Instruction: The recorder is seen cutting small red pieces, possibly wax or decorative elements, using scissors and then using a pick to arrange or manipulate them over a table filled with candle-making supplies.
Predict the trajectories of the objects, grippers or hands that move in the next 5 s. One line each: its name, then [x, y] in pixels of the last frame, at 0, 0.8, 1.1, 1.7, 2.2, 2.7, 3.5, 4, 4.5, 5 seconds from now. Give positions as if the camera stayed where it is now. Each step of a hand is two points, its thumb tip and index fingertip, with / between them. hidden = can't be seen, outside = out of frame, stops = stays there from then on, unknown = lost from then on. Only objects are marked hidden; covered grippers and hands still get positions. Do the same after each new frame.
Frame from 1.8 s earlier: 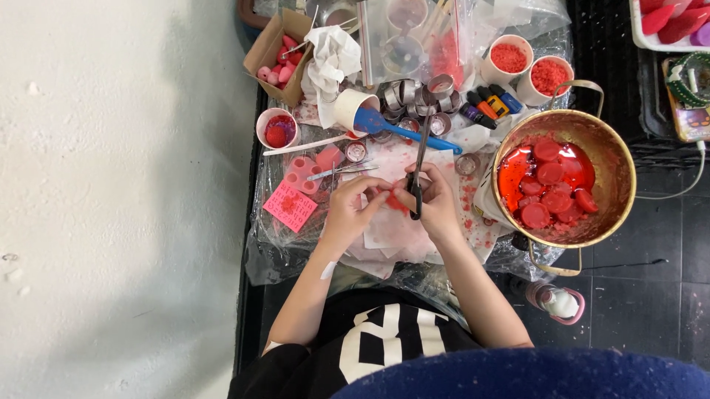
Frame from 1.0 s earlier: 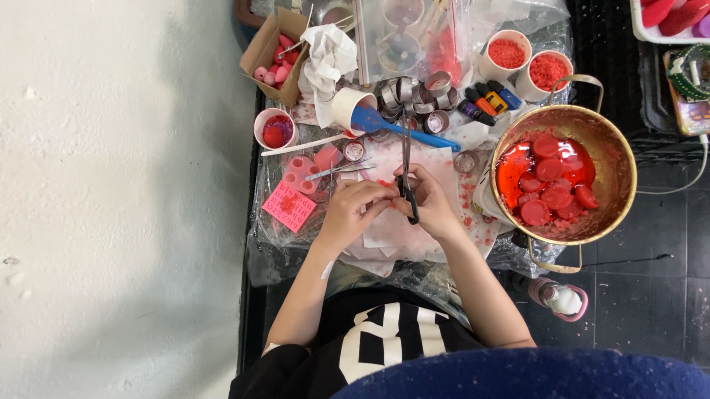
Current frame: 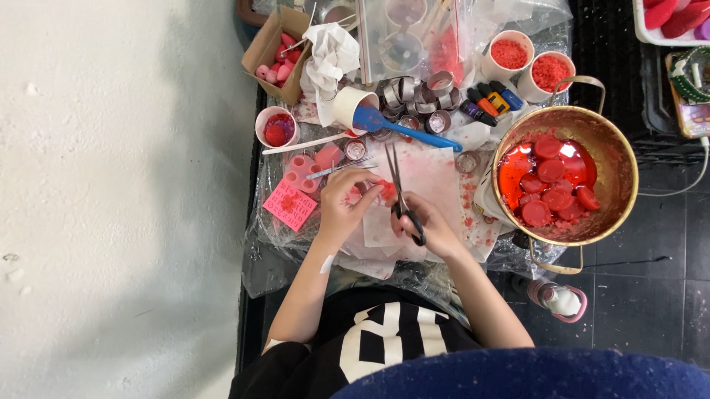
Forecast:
black-handled scissors: [401, 199] [397, 213] [398, 212] [440, 209] [426, 214] stops
small red wax piece: [383, 184] [378, 180] [379, 180] [434, 162] [408, 162] [401, 160] [399, 160] stops
left hand: [380, 188]/[376, 179] [377, 184]/[372, 176] [379, 185]/[373, 176] [430, 170]/[431, 160] [403, 166]/[412, 160] [398, 162]/[408, 157] [395, 163]/[404, 158] [396, 164]/[405, 156] [396, 166]/[403, 161] [390, 164]/[398, 157]
right hand: [404, 221]/[391, 205] [395, 239]/[387, 223] [395, 239]/[388, 224] [429, 232]/[427, 215] [415, 240]/[421, 215] [413, 239]/[418, 215] [414, 242]/[416, 219] [417, 241]/[418, 218] [418, 241]/[419, 218] [417, 238]/[422, 212]

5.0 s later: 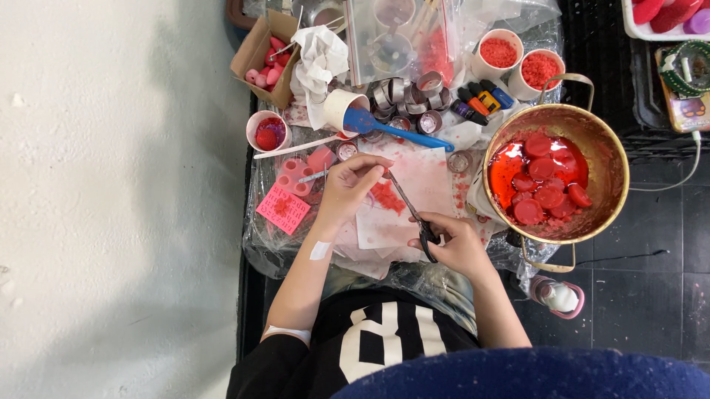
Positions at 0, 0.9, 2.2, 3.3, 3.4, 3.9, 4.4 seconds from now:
black-handled scissors: [415, 216] [410, 202] [404, 204] stops
pink tweezers: hidden hidden [401, 167] [409, 170] [409, 170] [420, 172] [425, 178]
small red wax piece: [386, 170] [325, 173] [359, 180] [369, 187] [370, 188] stops
left hand: [380, 170]/[387, 164] [325, 180]/[327, 169] [355, 185]/[354, 171] [361, 191]/[366, 183] [364, 193]/[369, 186] stops
right hand: [410, 244]/[414, 218] [352, 195]/[365, 183] [390, 181]/[388, 164] [393, 175]/[395, 171] [395, 175]/[398, 172] [404, 177]/[408, 172] [409, 182]/[413, 177]

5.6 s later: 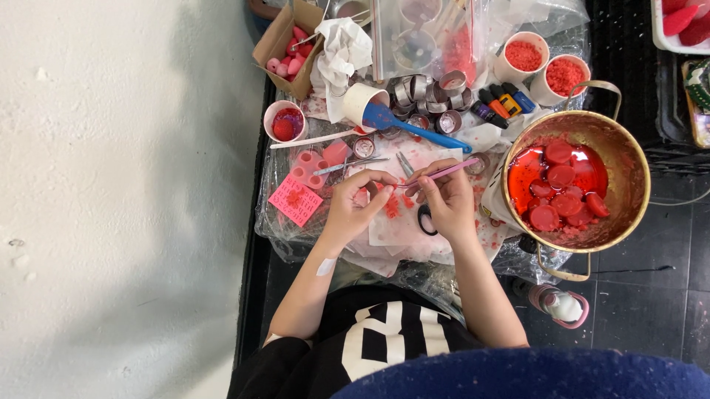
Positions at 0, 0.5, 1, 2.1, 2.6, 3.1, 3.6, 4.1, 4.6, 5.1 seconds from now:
pink tweezers: [440, 174] [438, 175] [435, 174] [436, 178] [434, 175] [431, 175] [425, 184] [422, 194] [440, 185] [519, 219]
left hand: [388, 192]/[391, 184] [390, 192]/[395, 186] [391, 192]/[395, 187] [385, 189]/[394, 185] [314, 189]/[309, 180] [295, 193]/[286, 183] [345, 199]/[336, 178] [367, 202]/[361, 179] [299, 205]/[292, 200] [476, 212]/[480, 184]
right hand: [423, 177]/[428, 172] [419, 181]/[423, 175] [416, 179]/[422, 173] [418, 180]/[422, 177] [420, 177]/[424, 173] [419, 177]/[422, 173] [406, 188]/[409, 182] [400, 196]/[407, 190] [423, 184]/[430, 179] [499, 206]/[513, 201]

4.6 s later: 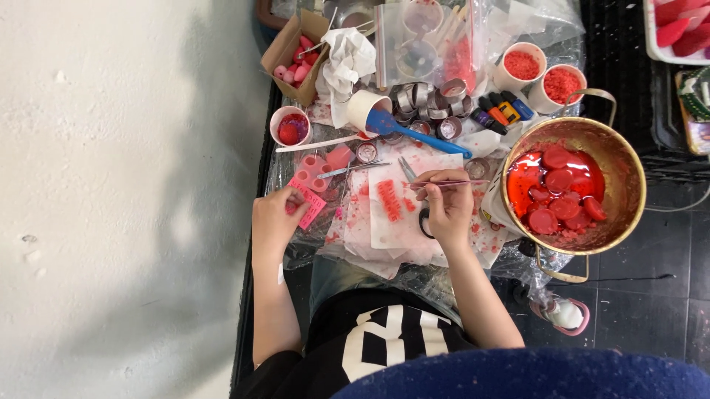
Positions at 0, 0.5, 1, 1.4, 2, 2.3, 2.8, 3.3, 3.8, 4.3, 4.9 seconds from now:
pink tweezers: [447, 184] [525, 217] [602, 233] [592, 225] [647, 214] [671, 196] [500, 237] [447, 209] stops
left hand: [306, 202]/[299, 197] [483, 209]/[488, 182] [555, 200]/[549, 193] [524, 176]/[536, 170] [522, 171]/[522, 164] [521, 181]/[519, 176] [402, 185]/[403, 176] [399, 188]/[402, 172] [403, 184]/[403, 178] [531, 169]/[531, 160] [401, 196]/[406, 181]
right hand: [430, 183]/[437, 178] [505, 205]/[520, 199] [587, 219]/[603, 215] [577, 207]/[591, 206] [629, 198]/[641, 199] [656, 187]/[668, 188] [478, 208]/[489, 208] [439, 204]/[436, 203] [439, 202]/[437, 202] [436, 205]/[439, 199] [438, 197]/[436, 196]

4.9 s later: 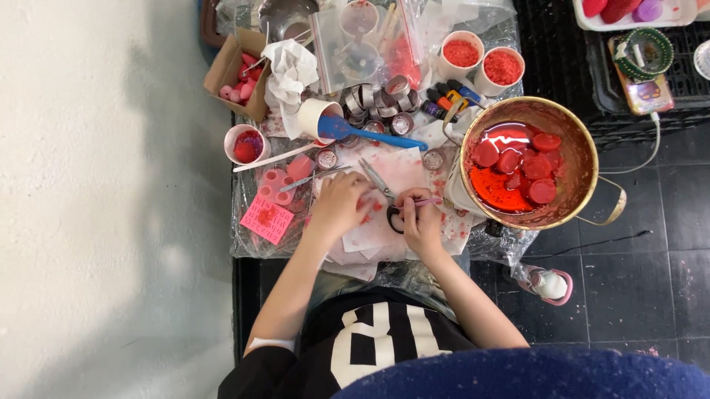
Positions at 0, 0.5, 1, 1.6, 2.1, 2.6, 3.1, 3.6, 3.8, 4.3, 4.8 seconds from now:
pink tweezers: [418, 204] [399, 193] [403, 189] [405, 187] [402, 187] [400, 185] [400, 183] [400, 186] [400, 185] [398, 187] [390, 186]
right hand: [407, 198]/[405, 198] [385, 199]/[382, 190] [379, 200]/[376, 197] [382, 196]/[379, 189] [378, 199]/[378, 196] [379, 197]/[377, 196] [380, 195]/[378, 194] [374, 204]/[375, 198] stops

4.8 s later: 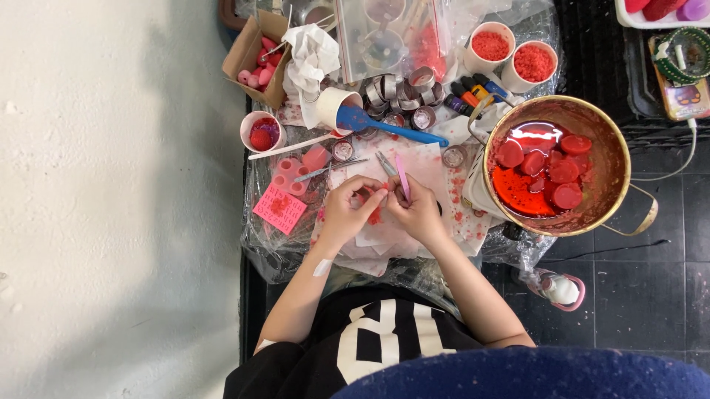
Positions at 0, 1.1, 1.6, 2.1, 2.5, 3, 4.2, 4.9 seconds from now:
pink tweezers: [403, 178] [412, 177] [410, 180] [410, 180] [409, 182] [417, 184] [425, 184] [568, 188]
red wax letter cluster: [387, 186] [368, 178] [371, 180] [373, 180] [375, 178] [378, 181] [377, 184] [404, 190]
left hand: [384, 193]/[381, 188] [363, 185]/[366, 177] [367, 186]/[369, 179] [369, 186]/[370, 178] [371, 185]/[373, 176] [376, 187]/[375, 177] [374, 190]/[376, 182] [402, 193]/[402, 185]
right hand: [390, 195]/[391, 188] [395, 182]/[394, 175] [394, 182]/[394, 177] [392, 182]/[394, 179] [394, 182]/[393, 178] [393, 183]/[398, 182] [402, 183]/[408, 183] [544, 182]/[552, 179]

